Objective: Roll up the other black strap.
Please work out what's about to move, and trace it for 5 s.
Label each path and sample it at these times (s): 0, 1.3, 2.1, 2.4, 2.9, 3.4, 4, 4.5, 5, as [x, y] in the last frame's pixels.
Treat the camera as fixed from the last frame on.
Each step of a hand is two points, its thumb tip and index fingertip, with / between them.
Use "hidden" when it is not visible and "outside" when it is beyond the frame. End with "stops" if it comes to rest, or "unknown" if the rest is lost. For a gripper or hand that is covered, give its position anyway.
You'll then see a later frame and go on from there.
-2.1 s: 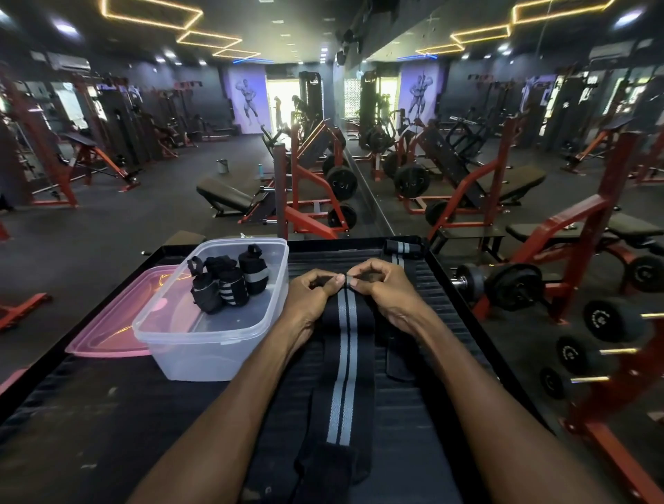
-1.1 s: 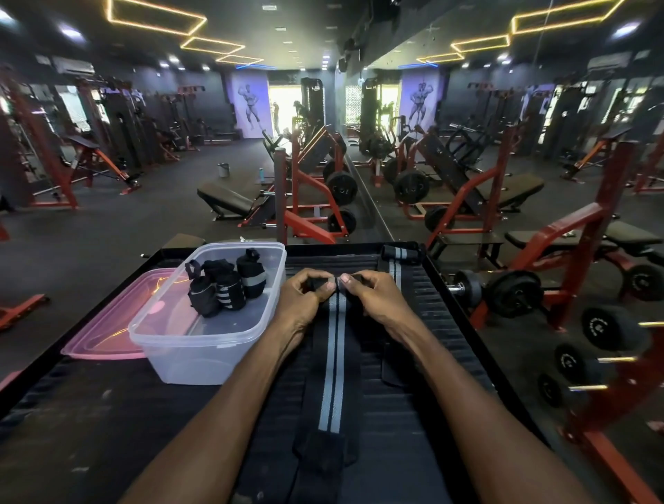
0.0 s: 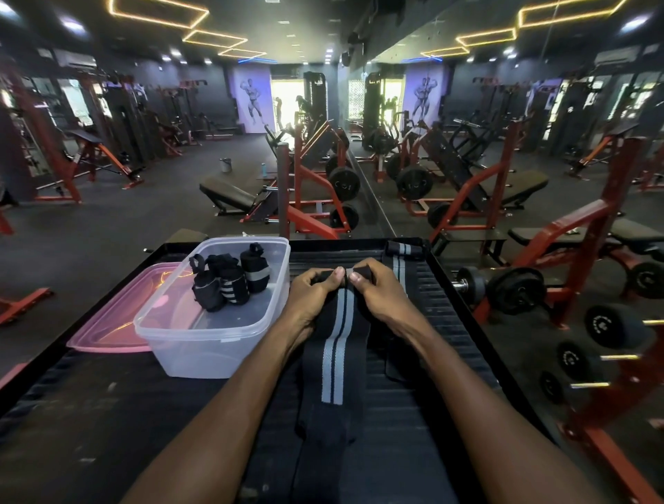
black strap with grey stripes: [335, 348] [341, 343] [342, 335] [341, 329] [344, 321] [352, 307] [354, 283] [351, 282] [346, 277]
left hand: [343, 274]/[341, 276] [338, 273]/[340, 275] [348, 280]/[343, 277] [344, 280]/[341, 275] [342, 279]/[341, 270] [345, 278]/[343, 267] [350, 277]/[348, 273] [348, 275]/[346, 268] [349, 284]/[347, 263]

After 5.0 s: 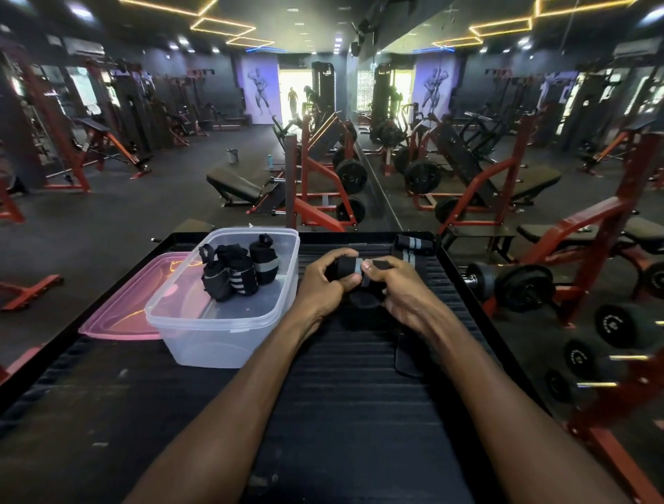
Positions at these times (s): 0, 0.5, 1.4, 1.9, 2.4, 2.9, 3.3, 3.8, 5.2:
black strap with grey stripes: [359, 270] [368, 267] [365, 272] [360, 276] [344, 293] [322, 295] [322, 295] [322, 295] hidden
black strap with grey stripes: [411, 253] [411, 253] [411, 253] [411, 253] [409, 272] [381, 312] [411, 347] [377, 363] [418, 349]
left hand: [360, 278]/[358, 256] [359, 265]/[362, 266] [363, 278]/[358, 263] [364, 282]/[355, 269] [340, 285]/[331, 273] [379, 294]/[370, 288] [388, 326]/[396, 323] [371, 286]/[360, 272] [373, 267]/[374, 281]
right hand: [360, 265]/[359, 265] [362, 274]/[364, 257] [363, 273]/[365, 267] [366, 268]/[368, 271] [388, 304]/[401, 292] [400, 279]/[398, 283] [391, 300]/[411, 290] [386, 295]/[392, 277] [376, 262]/[381, 275]

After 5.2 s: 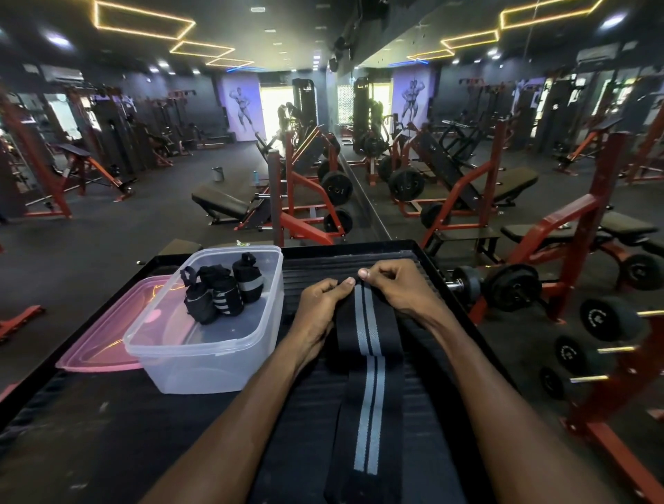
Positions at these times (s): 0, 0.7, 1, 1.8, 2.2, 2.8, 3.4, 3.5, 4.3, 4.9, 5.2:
black strap with grey stripes: [371, 369] [370, 368] [370, 368] [372, 369] [370, 367] [364, 364] [367, 364] [366, 363] [365, 366] [371, 360] [368, 353]
left hand: [355, 279]/[357, 293] [350, 283]/[352, 288] [344, 284]/[346, 283] [347, 282]/[354, 288] [336, 283]/[346, 284] [345, 271]/[348, 280] [350, 274]/[352, 282] [346, 275]/[351, 278] [348, 276]/[346, 285] [348, 275]/[350, 281] [342, 286]/[346, 280]
right hand: [358, 274]/[364, 287] [357, 288]/[356, 284] [355, 280]/[353, 285] [359, 284]/[355, 280] [359, 274]/[349, 283] [357, 282]/[348, 278] [357, 277]/[351, 275] [356, 278]/[351, 275] [356, 282]/[354, 284] [357, 287]/[354, 279] [352, 286]/[351, 281]

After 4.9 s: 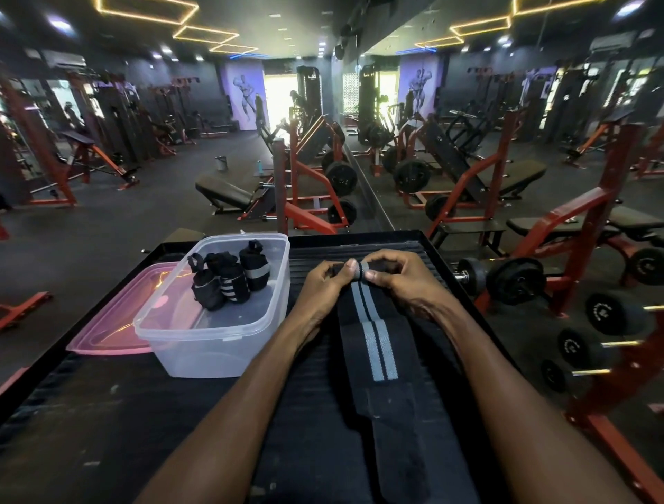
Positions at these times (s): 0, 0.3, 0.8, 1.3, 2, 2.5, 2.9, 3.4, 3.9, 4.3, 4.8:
black strap with grey stripes: [378, 348] [375, 341] [374, 335] [365, 329] [360, 320] [364, 314] [359, 306] [358, 299] [357, 282] [356, 277] [356, 273]
left hand: [356, 263]/[357, 270] [349, 274]/[353, 269] [354, 277]/[356, 268] [353, 274]/[355, 272] [350, 268]/[349, 270] [351, 268]/[351, 270] [350, 265]/[349, 261] [355, 271]/[351, 266] [352, 276]/[352, 268] [347, 267]/[349, 270] [350, 266]/[351, 269]

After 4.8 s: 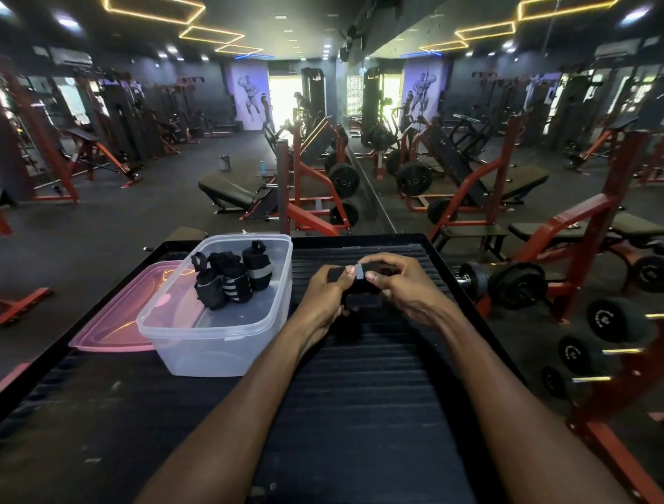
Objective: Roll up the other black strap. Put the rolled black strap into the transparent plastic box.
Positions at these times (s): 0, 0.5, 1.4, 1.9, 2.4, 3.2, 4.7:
black strap with grey stripes: [359, 275] [361, 280] [352, 269] [357, 267] [362, 269] [280, 240] [184, 300]
left hand: [353, 268]/[354, 271] [359, 270]/[360, 274] [358, 290]/[350, 259] [361, 288]/[356, 252] [359, 287]/[346, 255] [228, 240]/[234, 246] [196, 246]/[201, 244]
right hand: [366, 275]/[359, 266] [363, 282]/[361, 269] [358, 273]/[358, 265] [355, 271]/[358, 262] [357, 280]/[369, 270] [282, 251]/[292, 223] [255, 245]/[254, 251]

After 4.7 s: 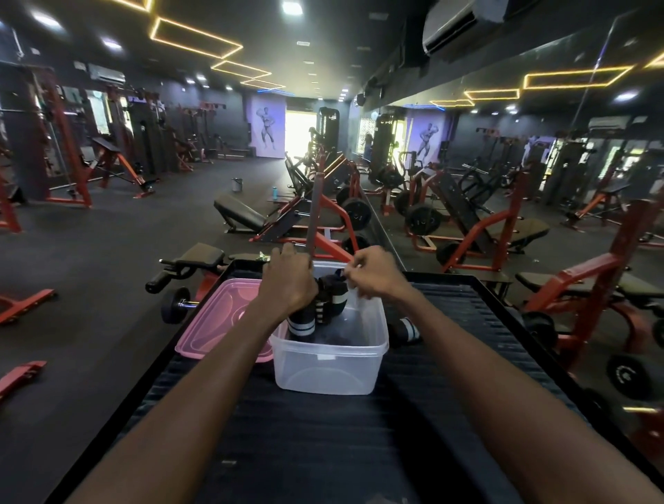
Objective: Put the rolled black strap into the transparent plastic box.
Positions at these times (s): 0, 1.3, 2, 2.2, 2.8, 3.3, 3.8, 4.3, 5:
black strap with grey stripes: [404, 331] [360, 257] [330, 316] [330, 317] [347, 283] [343, 302] [329, 316] stops
left hand: [309, 270]/[309, 269] [324, 269]/[324, 276] [309, 300]/[308, 287] [309, 301]/[308, 288] [321, 298]/[327, 283] [315, 285]/[322, 268] [300, 287]/[304, 282] [300, 283]/[302, 278] [290, 286]/[298, 276]
right hand: [359, 274]/[357, 279] [361, 259]/[366, 243] [330, 315]/[328, 306] [330, 317]/[330, 309] [350, 281]/[343, 280] [342, 309]/[340, 286] [332, 318]/[331, 303] [349, 279]/[342, 282] [331, 279]/[323, 283]

